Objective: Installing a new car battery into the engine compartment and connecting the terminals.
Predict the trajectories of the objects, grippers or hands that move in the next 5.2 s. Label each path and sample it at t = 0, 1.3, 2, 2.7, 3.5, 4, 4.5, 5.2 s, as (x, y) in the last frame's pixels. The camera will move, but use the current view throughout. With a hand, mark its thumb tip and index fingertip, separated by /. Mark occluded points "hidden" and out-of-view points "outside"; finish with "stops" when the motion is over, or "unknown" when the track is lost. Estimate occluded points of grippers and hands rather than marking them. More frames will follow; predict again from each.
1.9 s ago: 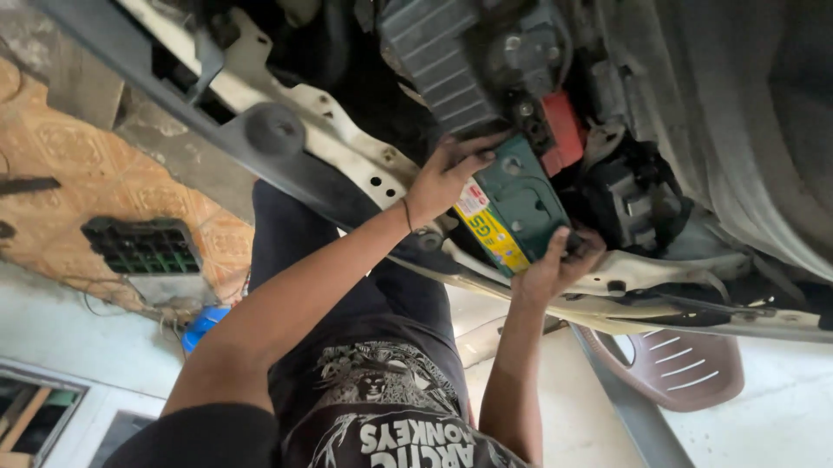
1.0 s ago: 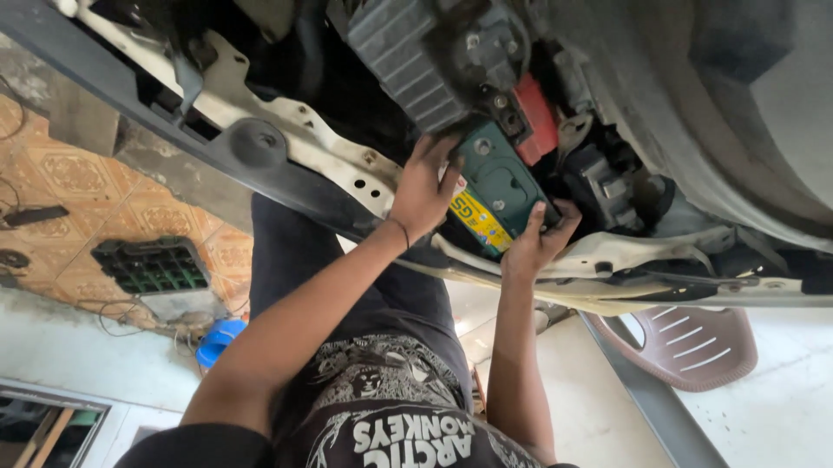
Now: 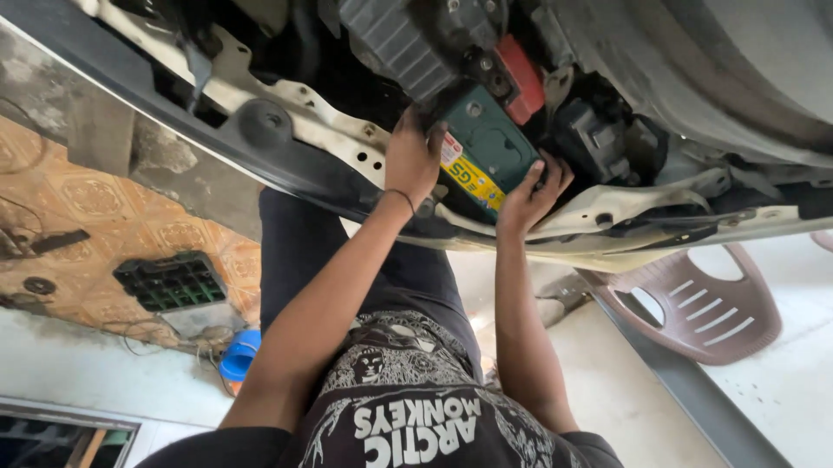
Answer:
green car battery with yellow label: (484, 151) (476, 148) (512, 173) (495, 153) (489, 152) stops
left hand: (447, 123)/(430, 114) (488, 212)/(531, 159) (520, 173)/(541, 156) (466, 150)/(468, 127) (460, 139)/(440, 106) (448, 143)/(441, 117) (487, 150)/(458, 122) (471, 162)/(452, 117)
right hand: (545, 163)/(540, 154) (517, 196)/(518, 182) (502, 204)/(532, 198) (516, 192)/(538, 184) (527, 174)/(570, 167) (509, 177)/(552, 176) (496, 184)/(536, 180) (495, 173)/(538, 175)

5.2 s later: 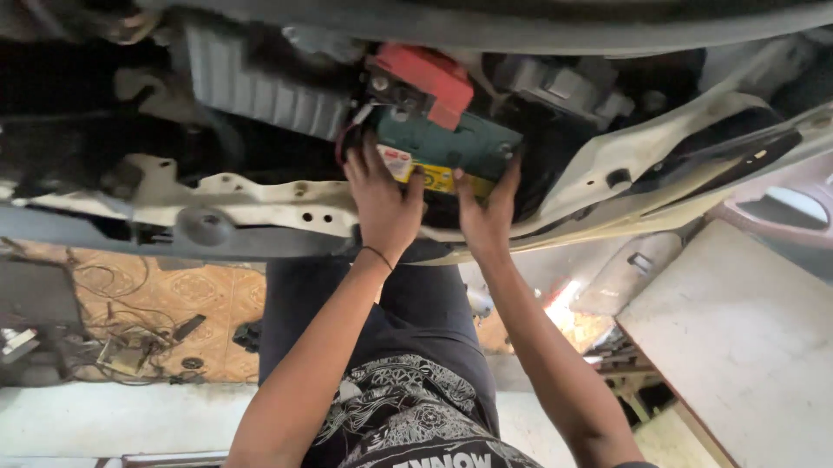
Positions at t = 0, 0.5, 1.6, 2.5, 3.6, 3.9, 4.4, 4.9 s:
metal battery hold-down bracket: (472, 59) (472, 59) (472, 59) (472, 59) (472, 59) (469, 70) (474, 71) (475, 87)
left hand: (419, 172)/(374, 134) (356, 181)/(347, 157) (353, 153)/(347, 136) (334, 160)/(344, 133) (333, 157)/(330, 145) (340, 153)/(336, 134) (352, 158)/(324, 134) (447, 59)/(437, 29)
right hand: (455, 170)/(515, 146) (422, 185)/(476, 148) (427, 129)/(428, 112) (432, 122)/(422, 101) (488, 127)/(494, 106) (477, 104)/(487, 97) (501, 117)/(508, 107) (491, 153)/(512, 133)

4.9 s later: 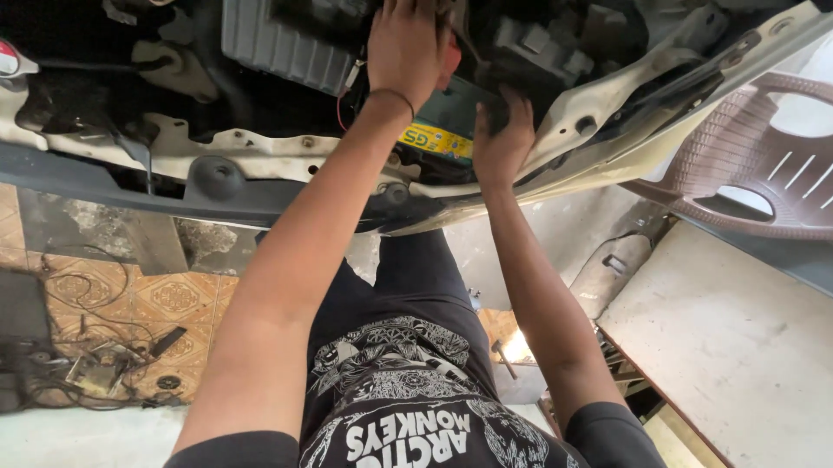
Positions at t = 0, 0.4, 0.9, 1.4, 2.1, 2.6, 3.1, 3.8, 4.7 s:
metal battery hold-down bracket: (469, 45) (469, 49) (469, 50) (451, 37) (464, 42) (463, 42) (470, 33) (453, 7) (468, 30)
left hand: (446, 15)/outside (439, 10)/(433, 17) (453, 12)/(442, 26) (426, 0)/(424, 17) (443, 12)/(431, 27) (437, 30)/outside unknown
right hand: (484, 105)/(502, 85) (471, 74)/(480, 84) (477, 78)/(483, 88) (468, 77)/(478, 75) (489, 70)/(483, 69) (492, 72)/(486, 69) (493, 74)/(488, 70) (458, 21)/(470, 13) (502, 46)/(501, 45)

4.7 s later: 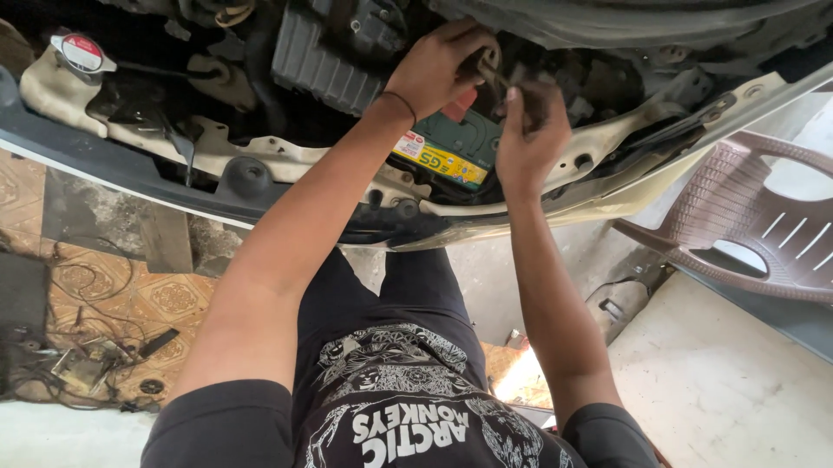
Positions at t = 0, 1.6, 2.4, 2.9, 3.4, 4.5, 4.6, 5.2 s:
metal battery hold-down bracket: (492, 73) (483, 77) (483, 87) hidden hidden (470, 153) (471, 153) (460, 142)
thin metal hold-down rod: hidden (474, 145) (452, 138) (646, 196) hidden hidden hidden hidden
left hand: (478, 68)/(494, 45) (469, 73)/(479, 43) (460, 78)/(457, 67) unknown
right hand: (520, 88)/(519, 87) (482, 202)/(476, 191) (433, 188)/(423, 201) (601, 219)/(590, 212) (611, 192)/(634, 184) (615, 188)/(615, 176) (616, 189)/(611, 179) (616, 188)/(617, 174)

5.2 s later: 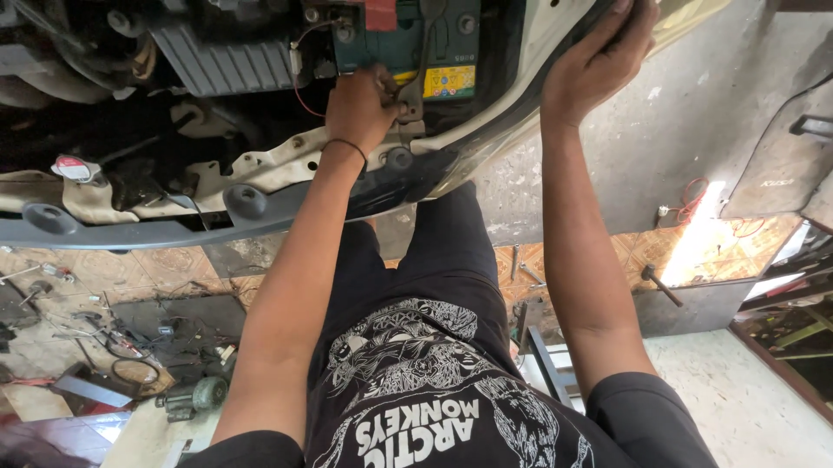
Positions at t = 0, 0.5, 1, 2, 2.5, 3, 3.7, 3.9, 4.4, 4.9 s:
metal battery hold-down bracket: (423, 58) (414, 56) (413, 61) (409, 75) (409, 72) (405, 77) (410, 68) stops
thin metal hold-down rod: hidden hidden hidden (493, 87) (457, 131) (452, 147) (430, 163) (429, 170) (429, 175) (423, 177)
left hand: (402, 102)/(393, 99) (386, 102)/(380, 107) (390, 103)/(371, 91) (392, 111)/(397, 82) (392, 111)/(395, 84) (394, 110)/(396, 84) (389, 111)/(396, 84) (391, 110)/(386, 105) (393, 114)/(395, 113) (398, 116)/(397, 115)
right hand: (628, 9)/outside (628, 5)/outside (630, 5)/outside (537, 141)/(529, 149) (508, 164)/(509, 176) (488, 188)/(484, 192) (445, 220)/(444, 216) (438, 222)/(432, 224) (439, 230)/(440, 219) (437, 233)/(435, 217)

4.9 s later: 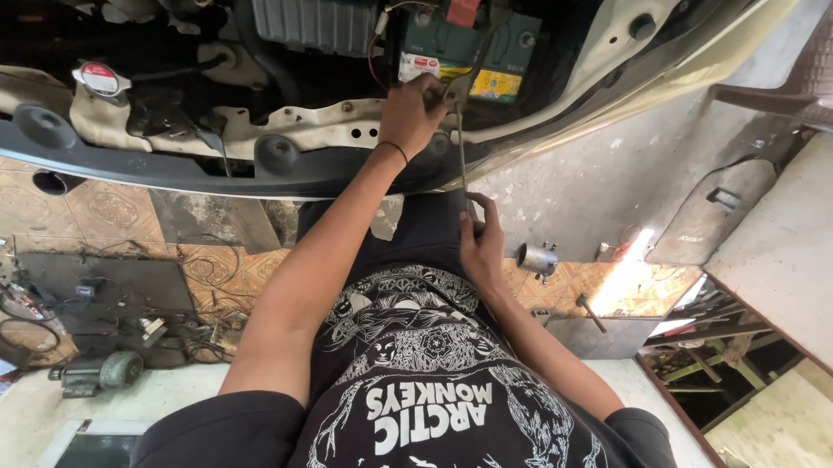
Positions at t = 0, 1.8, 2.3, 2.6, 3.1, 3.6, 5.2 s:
metal battery hold-down bracket: (476, 60) hidden hidden hidden (474, 80) stops
thin metal hold-down rod: (462, 159) hidden hidden hidden (470, 115) (485, 113) (494, 107)
right hand: (464, 213)/(465, 198) (501, 124)/(509, 116) (472, 108)/(474, 89) (467, 111)/(473, 85) (478, 110)/(477, 106) (486, 113)/(481, 107) (521, 113)/(517, 110)

